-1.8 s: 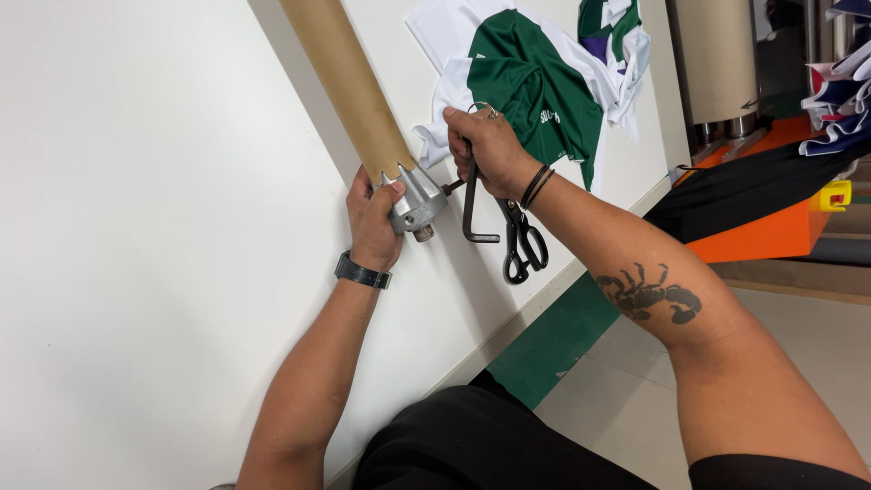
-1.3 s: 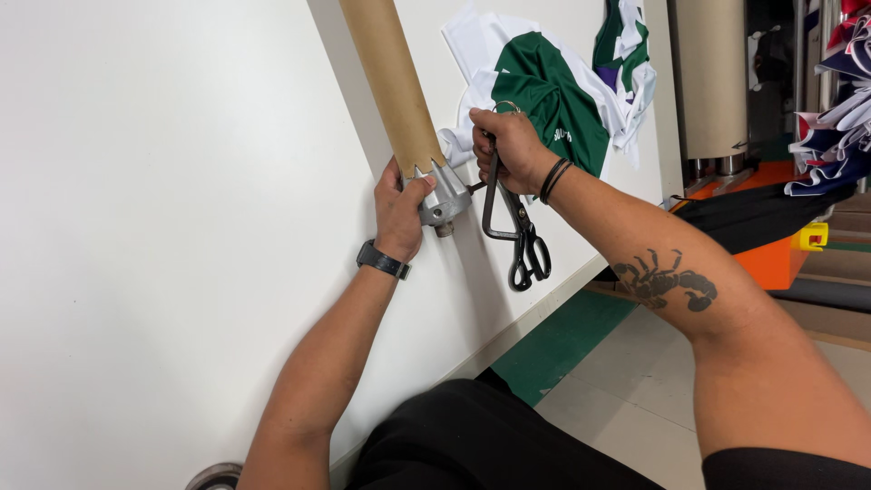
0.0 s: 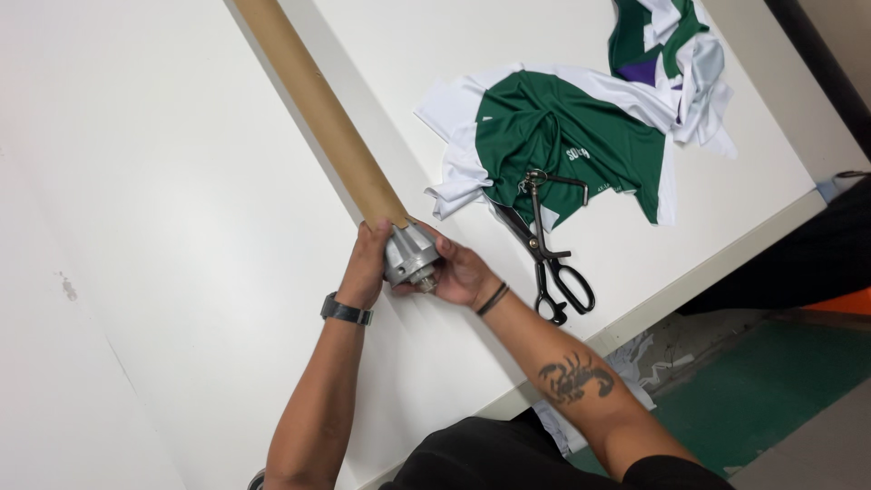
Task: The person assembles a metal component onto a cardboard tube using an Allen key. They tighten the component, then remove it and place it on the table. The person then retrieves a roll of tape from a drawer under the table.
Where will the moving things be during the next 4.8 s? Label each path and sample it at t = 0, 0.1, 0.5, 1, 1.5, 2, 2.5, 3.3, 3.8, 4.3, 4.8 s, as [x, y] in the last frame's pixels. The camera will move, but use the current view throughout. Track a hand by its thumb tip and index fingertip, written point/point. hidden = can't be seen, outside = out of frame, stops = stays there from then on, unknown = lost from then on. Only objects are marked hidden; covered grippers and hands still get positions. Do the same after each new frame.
cardboard tube with metal cone end: [340, 143] [343, 143] [348, 153] [339, 144] [264, 189] [248, 218] [241, 202] [221, 113] [236, 98] [243, 97] [270, 133]
round metal bearing: [257, 482] [257, 482] [257, 482] [257, 482] [252, 485] [312, 362] [307, 347] [308, 325] [337, 344] stops
left hand: [383, 216]/[396, 213] [384, 201]/[389, 199] [394, 193]/[397, 195] [371, 182]/[377, 180] [282, 459]/[221, 461] [351, 361]/[290, 364] [330, 348]/[282, 355] [305, 327]/[281, 322] [334, 341]/[316, 337] [334, 347]/[315, 341] [356, 346]/[320, 330]
right hand: [442, 234]/[402, 223] [438, 238]/[403, 228] [420, 249]/[409, 222] [429, 178]/[375, 209] [330, 206]/[293, 255] [284, 226]/[246, 270] [267, 233]/[245, 266] [281, 199]/[252, 231] [301, 188]/[270, 214] [307, 193]/[288, 216] [322, 187]/[299, 211]

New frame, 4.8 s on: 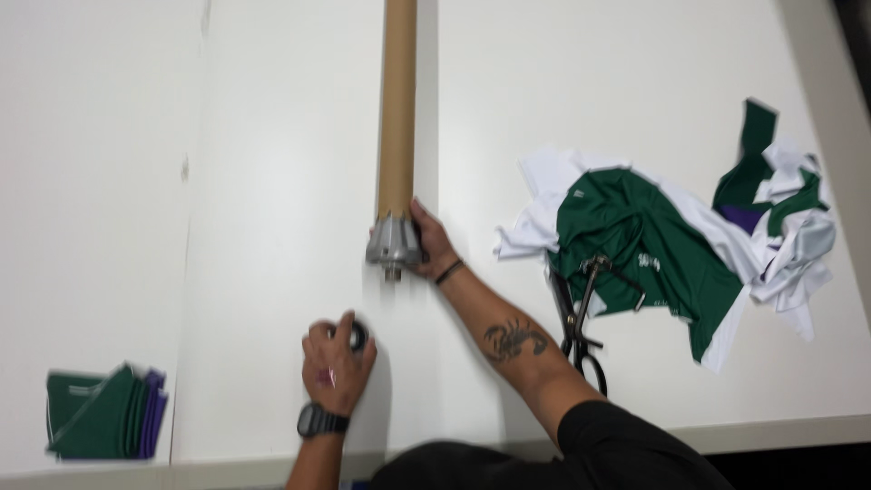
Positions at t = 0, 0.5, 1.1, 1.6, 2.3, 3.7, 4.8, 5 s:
cardboard tube with metal cone end: [397, 136] [397, 173] [397, 164] [396, 93] [390, 159] [382, 176] [385, 168] [386, 164]
Allen keys on a key ring: [599, 276] [599, 276] [599, 276] [599, 276] [599, 276] [599, 276] [599, 276] [612, 290]
left hand: [372, 346]/[350, 316] [378, 338]/[346, 304] [404, 250]/[374, 257] [401, 255]/[362, 241] [404, 262]/[362, 250] [381, 248]/[360, 242] [366, 251]/[366, 245] [367, 251]/[366, 246]
right hand: [415, 198]/[385, 208] [412, 205]/[383, 213] [410, 202]/[380, 208] [400, 202]/[375, 207] [402, 204]/[370, 214] [401, 255]/[410, 282] [595, 303]/[607, 317] [645, 305]/[647, 297]

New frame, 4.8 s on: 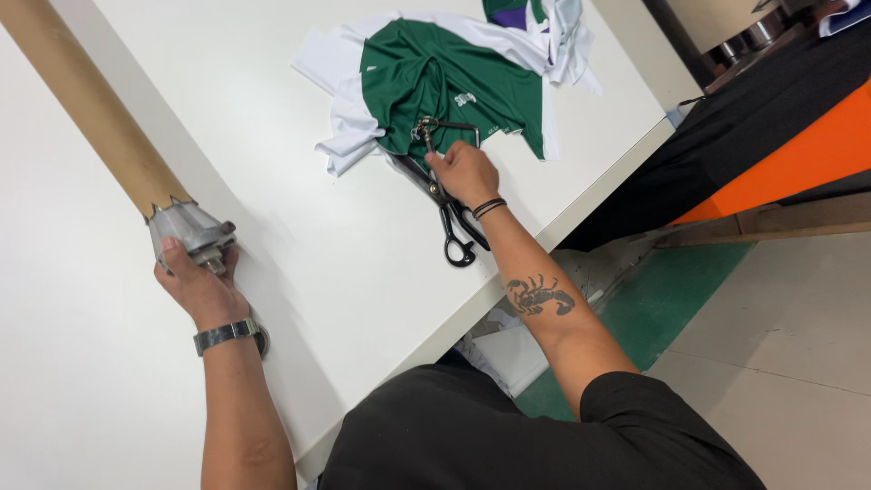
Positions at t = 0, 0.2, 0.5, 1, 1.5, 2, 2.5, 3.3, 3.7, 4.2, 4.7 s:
cardboard tube with metal cone end: [109, 133] [106, 128] [101, 117] [122, 158] [129, 166] [139, 174] [153, 188] [131, 175] [126, 166] [132, 167] [126, 163]
Allen keys on a key ring: [435, 135] [440, 133] [435, 130] [426, 125] [312, 259] [295, 266] [302, 275] [219, 181] [227, 171] [261, 149] [261, 149]
left hand: [166, 241]/[169, 238] [166, 240]/[170, 239] [167, 243]/[170, 242] [162, 234]/[165, 237] [156, 228]/[161, 235] [166, 226]/[169, 234] [170, 231]/[175, 242] [145, 235]/[164, 238] [150, 230]/[165, 236] [162, 230]/[172, 238] [166, 244]/[177, 244]
right hand: [434, 154]/[451, 160] [472, 130]/[470, 121] [480, 135]/[466, 134] [443, 81]/[438, 78] [242, 205]/[255, 215] [234, 208]/[252, 227] [228, 211]/[253, 220] [231, 222]/[210, 172] [238, 196]/[236, 190] [323, 169]/[285, 154] [162, 141]/[157, 154]

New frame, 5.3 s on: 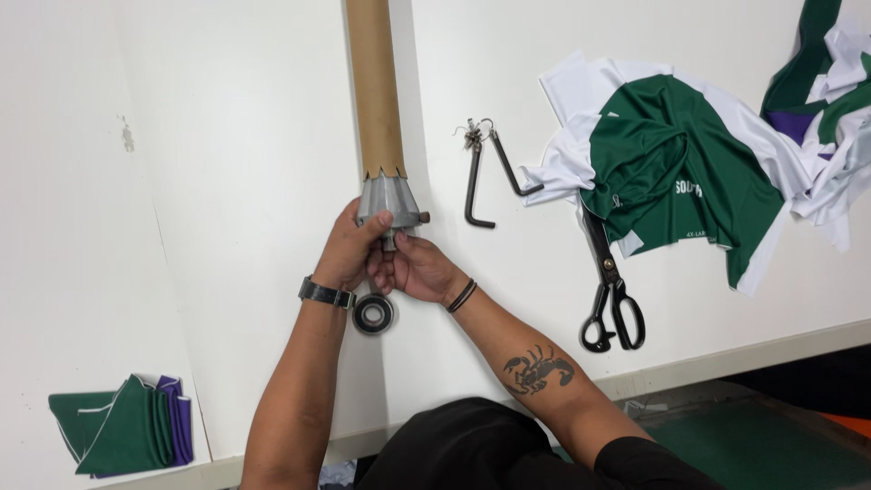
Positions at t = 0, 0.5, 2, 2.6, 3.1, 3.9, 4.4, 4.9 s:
Allen keys on a key ring: [486, 163] [486, 163] [486, 163] [486, 163] [486, 163] [486, 163] [486, 163] [484, 183]
left hand: [387, 209]/[387, 201] [407, 219]/[352, 182] [387, 220]/[412, 231] [381, 225]/[408, 242] [368, 212]/[392, 229] [368, 210]/[394, 227] [370, 216]/[393, 229] [373, 209]/[396, 226]
right hand: [402, 231]/[377, 254] [403, 250]/[381, 279] [410, 235]/[388, 264] [406, 239]/[385, 255] [424, 215]/[425, 194] [414, 193]/[418, 209] [475, 186]/[476, 184] [535, 181]/[536, 183]

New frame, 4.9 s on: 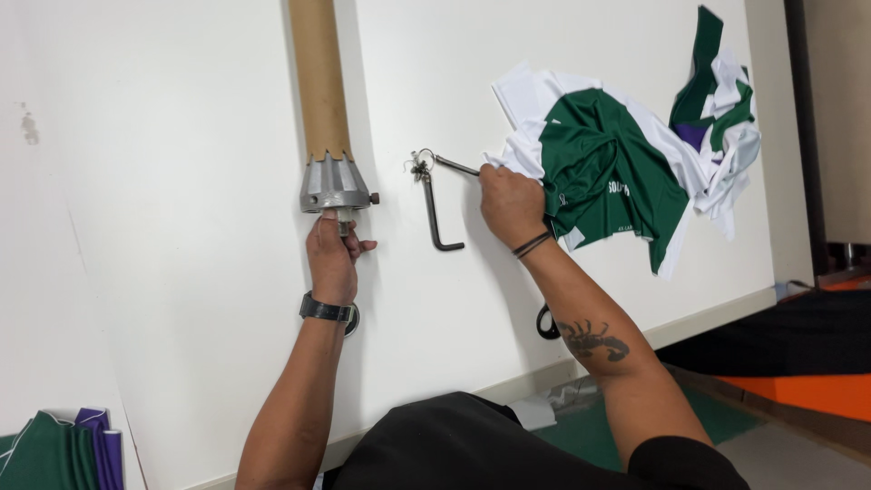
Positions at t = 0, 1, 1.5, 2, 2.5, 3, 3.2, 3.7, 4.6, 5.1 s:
cardboard tube with metal cone end: [324, 112] [325, 103] [322, 112] [324, 116] [322, 118] [322, 110] [319, 102] [320, 100] [321, 85] [323, 103]
Allen keys on a key ring: [441, 182] [408, 243] [403, 250] [413, 250] [414, 248] [404, 238] [396, 237] [397, 226] [390, 185] [389, 166]
left hand: [329, 208]/[352, 225] [331, 201]/[354, 216] [326, 204]/[350, 221] [327, 206]/[352, 222] [327, 209]/[352, 223] [323, 206]/[350, 220] [321, 205]/[348, 222] [324, 206]/[351, 221] [335, 186]/[358, 199] [338, 186]/[362, 195]
right hand: [487, 182]/[488, 183] [395, 181]/[393, 198] [389, 189]/[389, 208] [385, 189]/[392, 212] [381, 190]/[386, 212] [388, 222]/[379, 184] [369, 209]/[391, 197] [365, 209]/[371, 180] [400, 127]/[388, 158] [390, 104]/[384, 137]

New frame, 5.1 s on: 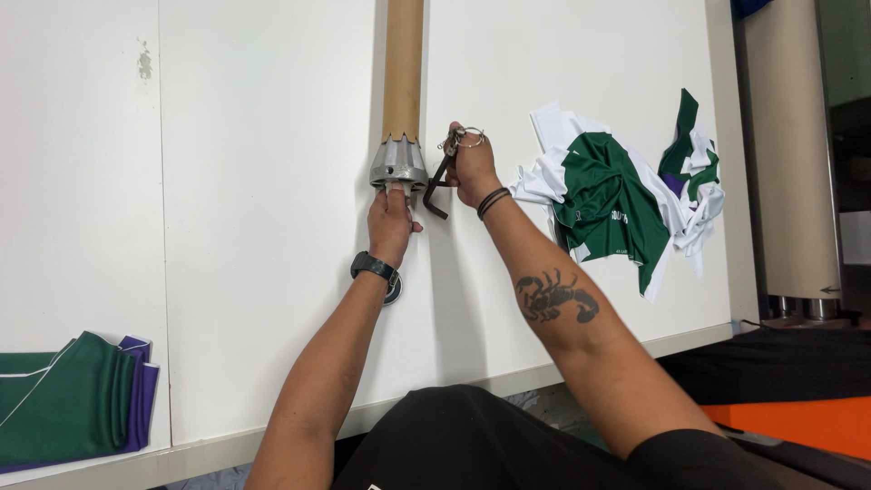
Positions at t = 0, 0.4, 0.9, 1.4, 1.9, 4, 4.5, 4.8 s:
cardboard tube with metal cone end: [401, 101] [403, 107] [405, 95] [405, 91] [403, 114] hidden [447, 85] [424, 113]
Allen keys on a key ring: [446, 163] [444, 161] [450, 165] [447, 166] [446, 168] outside hidden hidden
right hand: [457, 112]/[448, 138] [443, 112]/[442, 136] [474, 115]/[459, 124] [491, 106]/[457, 128] [487, 102]/[456, 136] outside unknown

